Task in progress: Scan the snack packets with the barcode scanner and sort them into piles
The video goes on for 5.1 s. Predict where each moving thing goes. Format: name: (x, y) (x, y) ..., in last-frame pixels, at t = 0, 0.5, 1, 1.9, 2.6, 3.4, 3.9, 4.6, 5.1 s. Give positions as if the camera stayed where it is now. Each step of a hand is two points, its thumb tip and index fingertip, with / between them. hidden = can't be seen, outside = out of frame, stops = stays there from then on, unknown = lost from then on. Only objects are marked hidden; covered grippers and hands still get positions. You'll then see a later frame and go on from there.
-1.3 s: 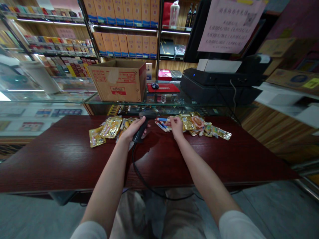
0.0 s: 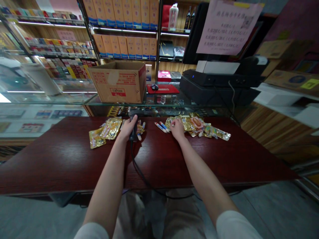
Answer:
black handheld barcode scanner: (134, 123) (119, 127) (122, 128) (126, 129) (129, 130) (126, 129) (126, 129) (125, 128) (127, 130)
blue and white snack stick: hidden hidden hidden hidden hidden (138, 123) (136, 119) (131, 119) (135, 120)
left hand: (139, 114)/(139, 121) (121, 117)/(128, 125) unknown
right hand: (171, 124)/(171, 124) (148, 126)/(146, 122) (149, 122)/(148, 123) (151, 117)/(154, 117) (148, 118)/(148, 118) (149, 125)/(151, 122) (152, 121)/(151, 119) (152, 123)/(147, 122) (152, 123)/(146, 125)

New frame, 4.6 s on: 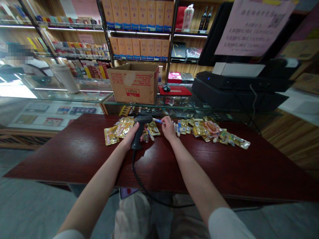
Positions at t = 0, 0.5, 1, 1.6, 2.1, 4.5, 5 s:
black handheld barcode scanner: (140, 128) (141, 130) (128, 125) (130, 126) hidden (131, 126) hidden
blue and white snack stick: (158, 121) (159, 122) (170, 124) (181, 126) stops
gold foil snack packet: (154, 129) (154, 129) (154, 129) (157, 126) (155, 119) (177, 126) (177, 126)
blue and white snack stick: (151, 135) (151, 135) (151, 135) (151, 135) (151, 135) (151, 135) (159, 122)
left hand: (140, 121)/(147, 126) (143, 123)/(148, 128) (126, 116)/(135, 122) (130, 117)/(136, 124) unknown
right hand: (164, 124)/(159, 123) (164, 124)/(159, 126) (164, 125)/(165, 126) (159, 131)/(164, 125) (158, 122)/(160, 122) (151, 130)/(153, 126) (158, 123)/(159, 122)

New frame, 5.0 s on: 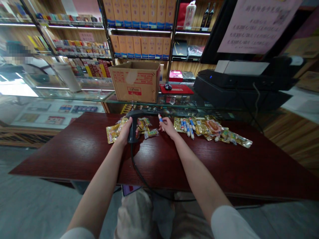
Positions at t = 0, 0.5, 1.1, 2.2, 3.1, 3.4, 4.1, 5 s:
black handheld barcode scanner: hidden hidden (139, 126) (135, 124) (128, 124) (131, 123) (139, 125) (142, 126)
blue and white snack stick: (161, 121) (165, 119) (160, 120) hidden (170, 119) stops
small yellow-green snack packet: (151, 133) (151, 133) (151, 133) (151, 133) (154, 132) (160, 121) (163, 117) (161, 119)
right hand: (159, 122)/(161, 121) (163, 122)/(164, 117) (161, 122)/(163, 120) (171, 123)/(169, 122) (154, 135)/(153, 129) (158, 121)/(158, 128) (161, 119)/(162, 120) (163, 123)/(162, 119)

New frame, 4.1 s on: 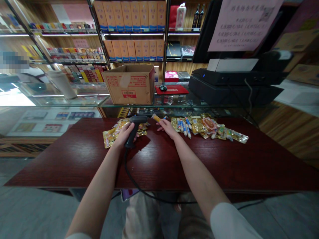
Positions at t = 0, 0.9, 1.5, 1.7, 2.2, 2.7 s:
black handheld barcode scanner: (135, 128) (137, 129) (131, 127) (126, 126) (125, 126) (126, 128)
small yellow-green snack packet: (157, 119) (155, 120) (170, 121) (171, 123) (174, 127) (176, 130)
left hand: (135, 123)/(137, 125) (140, 126)/(140, 127) (132, 120)/(134, 125) (127, 119)/(127, 123) (125, 119)/(126, 122) (127, 120)/(127, 123)
right hand: (157, 120)/(158, 122) (159, 124)/(158, 121) (168, 122)/(170, 119) (159, 126)/(159, 121) (170, 123)/(172, 118) (147, 124)/(148, 122)

